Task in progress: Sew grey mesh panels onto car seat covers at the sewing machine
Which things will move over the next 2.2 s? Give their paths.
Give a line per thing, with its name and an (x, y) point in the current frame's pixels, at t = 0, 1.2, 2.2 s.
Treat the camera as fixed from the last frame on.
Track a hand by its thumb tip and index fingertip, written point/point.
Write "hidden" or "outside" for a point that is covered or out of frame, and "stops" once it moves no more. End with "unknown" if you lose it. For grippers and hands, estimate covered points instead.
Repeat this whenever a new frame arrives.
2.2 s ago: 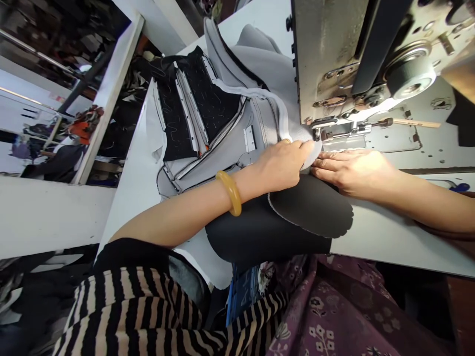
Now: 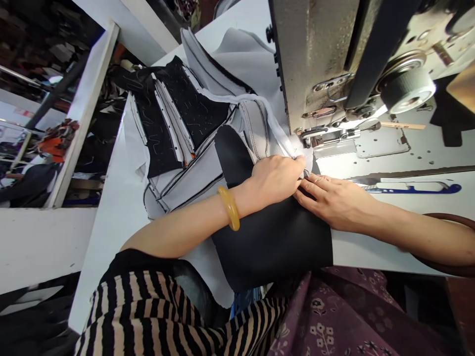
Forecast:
grey and black car seat cover: (215, 124) (206, 137) (207, 184)
black leather panel: (275, 235) (278, 225) (297, 251)
left hand: (292, 176)/(295, 168) (223, 195)/(205, 149) (252, 212)/(266, 188)
right hand: (311, 199)/(295, 191) (323, 215)/(296, 202) (313, 217)/(302, 209)

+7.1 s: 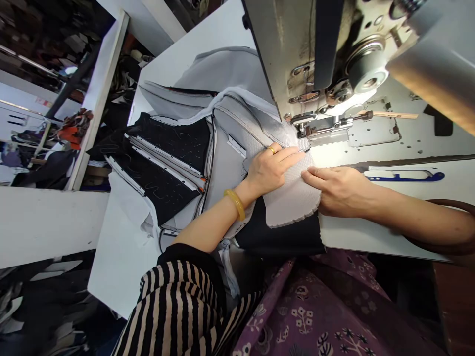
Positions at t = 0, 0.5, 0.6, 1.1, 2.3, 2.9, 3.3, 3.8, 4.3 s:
grey and black car seat cover: (214, 158) (211, 153) (210, 151) (208, 160) (213, 145) (209, 125) (210, 123) (209, 118) (204, 116)
black leather panel: (282, 235) (286, 222) (288, 219) (301, 230) (287, 225) (290, 213) (282, 222) (290, 217) (295, 212)
left hand: (282, 161)/(301, 155) (282, 151)/(301, 146) (283, 146)/(301, 143) (283, 205)/(302, 179) (295, 181)/(308, 167) (288, 156)/(302, 146) (293, 177)/(302, 177) (297, 160)/(299, 163) (296, 150)/(297, 150)
right hand: (314, 190)/(316, 196) (314, 176)/(318, 185) (315, 173)/(319, 181) (320, 189)/(323, 189) (316, 198)/(301, 198) (311, 180)/(295, 173) (315, 211)/(293, 207) (311, 186)/(290, 186) (314, 184)/(289, 168)

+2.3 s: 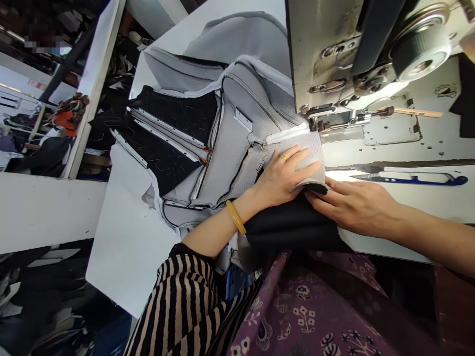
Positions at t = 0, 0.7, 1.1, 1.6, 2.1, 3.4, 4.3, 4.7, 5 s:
grey and black car seat cover: (219, 136) (214, 115) (217, 113) (216, 107) (210, 104) (196, 106) (195, 116) stops
black leather panel: (293, 223) (296, 211) (288, 221) (296, 216) (301, 210) (305, 212) (302, 216) (302, 212) (302, 207)
left hand: (304, 178)/(317, 164) (297, 152)/(312, 142) (302, 175)/(310, 175) (306, 157)/(307, 160) (305, 146)/(306, 146) (324, 153)/(318, 144) (299, 141)/(297, 142) (297, 140)/(298, 141) (299, 138)/(302, 135)
right hand: (326, 197)/(309, 197) (320, 179)/(303, 170) (324, 211)/(300, 206) (321, 185)/(298, 183) (323, 182)/(297, 165) (310, 151)/(304, 149) (311, 145)/(312, 144) (312, 142)/(311, 140) (310, 145)/(311, 139)

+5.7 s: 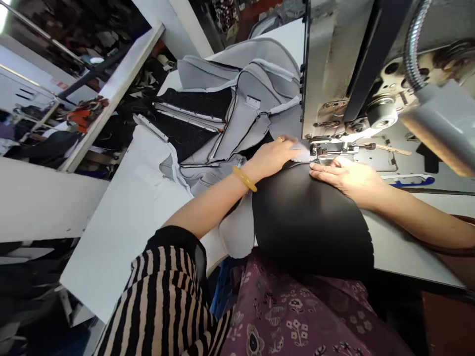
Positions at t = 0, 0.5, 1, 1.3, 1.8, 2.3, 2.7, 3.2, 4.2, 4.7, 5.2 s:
grey and black car seat cover: (226, 119) (230, 119) (229, 118) (227, 118) (223, 123) (225, 116) (223, 122) (220, 123) (222, 132) stops
black leather panel: (312, 220) (308, 217) (300, 217) (290, 215) (287, 213) (285, 214) (284, 215) (287, 218) (285, 223) (284, 222) (283, 220)
left hand: (284, 152)/(297, 154) (294, 146)/(302, 154) (297, 154)/(299, 159) (303, 156)/(296, 161) (303, 155)/(300, 161) (301, 148)/(302, 152) (300, 151)/(294, 159) (266, 145)/(281, 140) (277, 162)/(275, 169) (288, 165)/(300, 158) (298, 170)/(297, 164)
right hand: (321, 185)/(308, 174) (321, 189)/(307, 177) (326, 188)/(302, 175) (324, 194)/(300, 177) (321, 187)/(304, 174) (318, 193)/(301, 178) (318, 185)/(303, 170) (312, 198)/(302, 175) (312, 196)/(301, 176) (313, 194)/(302, 179) (318, 191)/(302, 172)

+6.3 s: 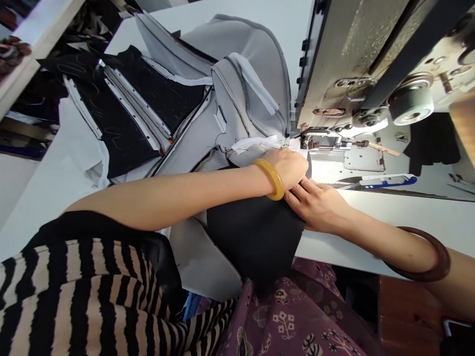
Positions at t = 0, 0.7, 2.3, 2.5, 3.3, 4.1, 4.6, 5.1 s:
grey and black car seat cover: (196, 127) (198, 138) (169, 147) (170, 156) (172, 185) (177, 182) (179, 184) (178, 187)
black leather panel: (258, 225) (251, 223) (266, 200) (279, 213) (268, 212) (261, 220) (264, 218) (272, 207)
right hand: (299, 205)/(282, 188) (290, 213)/(278, 193) (285, 207)/(273, 187) (281, 212)/(273, 191) (282, 216)/(271, 198) (289, 203)/(274, 195) (290, 208)/(273, 200) (292, 205)/(279, 197)

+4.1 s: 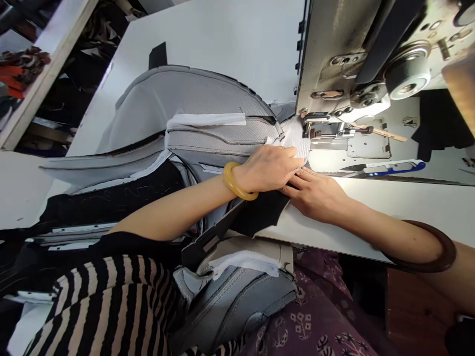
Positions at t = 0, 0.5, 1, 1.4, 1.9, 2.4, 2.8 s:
grey and black car seat cover: (182, 173) (184, 174) (183, 177) (189, 171) (193, 168) (201, 167) (208, 202)
black leather panel: (263, 210) (266, 207) (274, 197) (272, 207) (276, 200) (284, 191) (296, 185)
left hand: (292, 167)/(288, 170) (295, 158)/(294, 159) (270, 162)/(283, 150) (272, 179)/(280, 175) (279, 172)/(285, 173) (289, 164)/(293, 169) (280, 160)/(286, 167)
right hand: (291, 193)/(276, 186) (292, 198)/(275, 190) (294, 195)/(280, 187) (293, 200)/(280, 191) (292, 193)/(279, 182) (293, 185)/(288, 181) (265, 229)/(258, 223)

